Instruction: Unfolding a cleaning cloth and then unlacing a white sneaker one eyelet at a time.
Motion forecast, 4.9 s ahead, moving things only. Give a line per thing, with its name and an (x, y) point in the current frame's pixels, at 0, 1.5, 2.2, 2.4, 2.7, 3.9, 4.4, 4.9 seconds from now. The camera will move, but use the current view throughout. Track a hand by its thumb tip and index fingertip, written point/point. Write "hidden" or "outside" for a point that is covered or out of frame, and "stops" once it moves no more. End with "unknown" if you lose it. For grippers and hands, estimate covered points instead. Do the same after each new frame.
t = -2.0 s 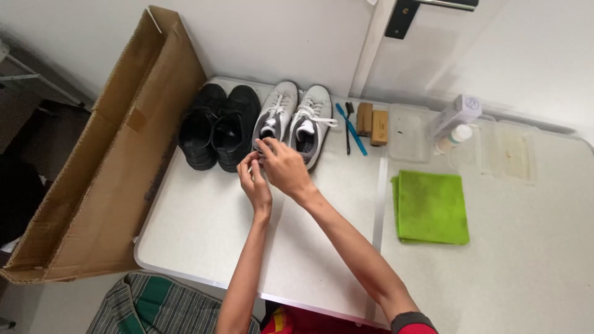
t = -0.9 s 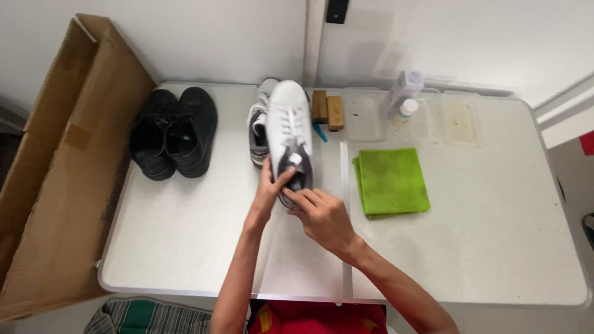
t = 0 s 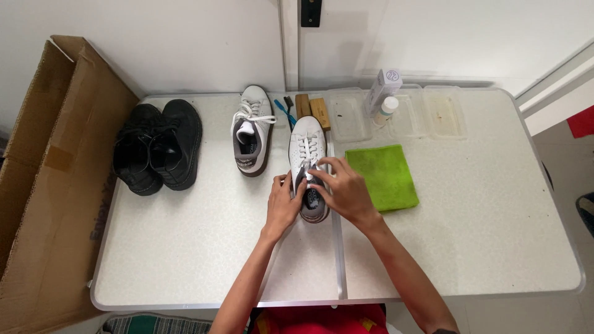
white sneaker with grey lining: (309, 167) (321, 186) (318, 191) (317, 192) (318, 186) (270, 178) (269, 183) (269, 183)
white sneaker with tied laces: (252, 130) (252, 130) (252, 130) (252, 130) (252, 130) (240, 127) (235, 127) (235, 127)
white shoelace: (309, 153) (312, 170) (313, 175) (314, 176) (316, 175) (266, 158) (258, 159) (258, 159)
small white tag: (310, 173) (381, 138) stops
left hand: (307, 179)/(293, 171) (299, 199)/(291, 186) (309, 184)/(306, 180) (314, 183)/(310, 182) (320, 190)/(318, 178) (248, 168)/(260, 164) (300, 182)/(299, 163) (327, 192)/(336, 136)
right hand: (312, 183)/(311, 173) (377, 148)/(377, 147) (317, 185)/(319, 158) (322, 184)/(319, 158) (327, 183)/(318, 160) (351, 175)/(357, 162) (386, 155)/(376, 155) (451, 155)/(443, 152)

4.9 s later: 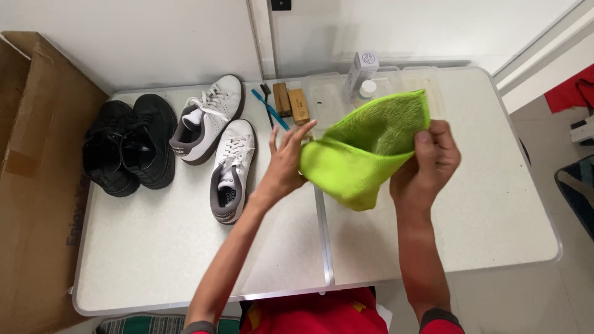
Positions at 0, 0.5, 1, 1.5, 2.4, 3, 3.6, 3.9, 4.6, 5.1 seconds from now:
green cleaning cloth: (366, 150) (340, 121) (313, 190) (313, 209) (325, 205) stops
left hand: (309, 179)/(313, 122) (273, 125)/(268, 113) (269, 244)/(272, 229) (320, 179)/(305, 153) (318, 179)/(309, 151) (301, 162)/(281, 142) (299, 164)/(273, 142) (294, 174)/(280, 153) (236, 187)/(237, 144) (223, 165)/(230, 146)
right hand: (425, 133)/(418, 131) (435, 94)/(436, 106) (398, 186)/(401, 201) (318, 163)/(328, 143) (343, 158)/(351, 140) (329, 158)/(333, 137) (329, 162)/(334, 139) (328, 163)/(334, 139) (288, 176)/(293, 150) (271, 178)/(283, 150)

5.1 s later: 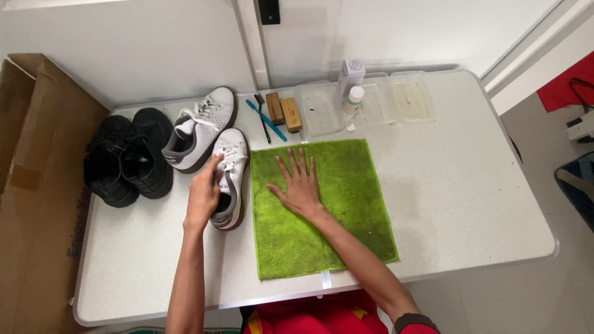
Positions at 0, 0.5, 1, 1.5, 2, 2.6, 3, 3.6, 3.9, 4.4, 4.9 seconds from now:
white sneaker with grey lining: (229, 178) (280, 176) (295, 186) stops
white shoelace: (232, 158) (282, 156) (298, 169) (307, 169) (303, 168) (303, 171) (298, 169) (296, 171) (298, 173) (295, 175) (296, 178)
left hand: (218, 173)/(225, 154) (270, 175)/(278, 158) (293, 180)/(294, 172) (295, 180)/(296, 177) (298, 178)/(295, 177) (302, 181)/(298, 177) (295, 168)/(293, 169) (251, 144)/(263, 155) (293, 180)/(290, 176) (270, 180)/(276, 188) (230, 164)/(242, 193)
right hand: (266, 184)/(277, 157) (313, 163)/(311, 137) (308, 176)/(305, 163) (390, 121)/(387, 122) (347, 152)/(349, 142) (320, 164)/(320, 162) (305, 175)/(301, 166) (328, 163)/(326, 157) (310, 182)/(315, 149) (316, 171)/(313, 149) (371, 149)/(362, 152)

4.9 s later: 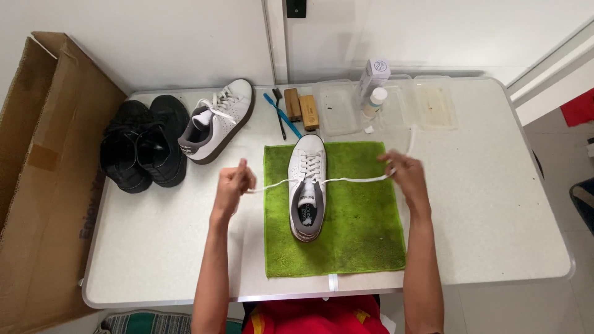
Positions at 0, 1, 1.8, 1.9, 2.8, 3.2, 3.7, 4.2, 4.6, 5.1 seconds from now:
left hand: (246, 158)/(255, 188) (300, 183)/(300, 171) (309, 189)/(303, 162) (307, 188)/(303, 163) (303, 182)/(310, 161) stops
right hand: (389, 153)/(380, 155) (319, 182)/(320, 176) (317, 172)/(316, 172) (314, 171)/(315, 170) (328, 171)/(330, 174) (313, 176)/(309, 160) (337, 166)/(326, 161) (314, 176)/(318, 174) (347, 148)/(351, 152) (313, 180)/(319, 174)

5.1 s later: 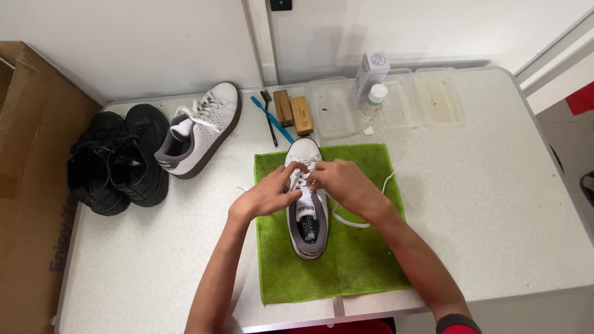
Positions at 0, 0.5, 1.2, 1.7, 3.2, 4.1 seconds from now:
right hand: (309, 192)/(315, 186) (318, 183)/(320, 181) (311, 189)/(313, 178) (349, 170)/(339, 163) (321, 181)/(325, 179) (342, 177)/(337, 162)

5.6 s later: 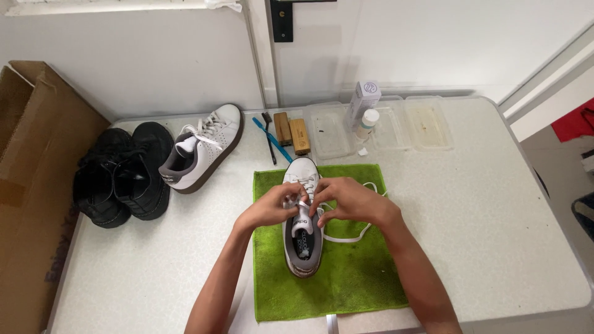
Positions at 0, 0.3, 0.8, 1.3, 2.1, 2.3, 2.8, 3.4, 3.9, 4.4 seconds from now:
left hand: (299, 213)/(304, 208) (297, 215)/(303, 204) (306, 212)/(304, 211) (296, 195)/(302, 207) (305, 213)/(304, 210) (306, 212)/(305, 211) (285, 184)/(289, 201) (291, 208)/(294, 196) (304, 212)/(301, 209) (257, 164)/(259, 165)

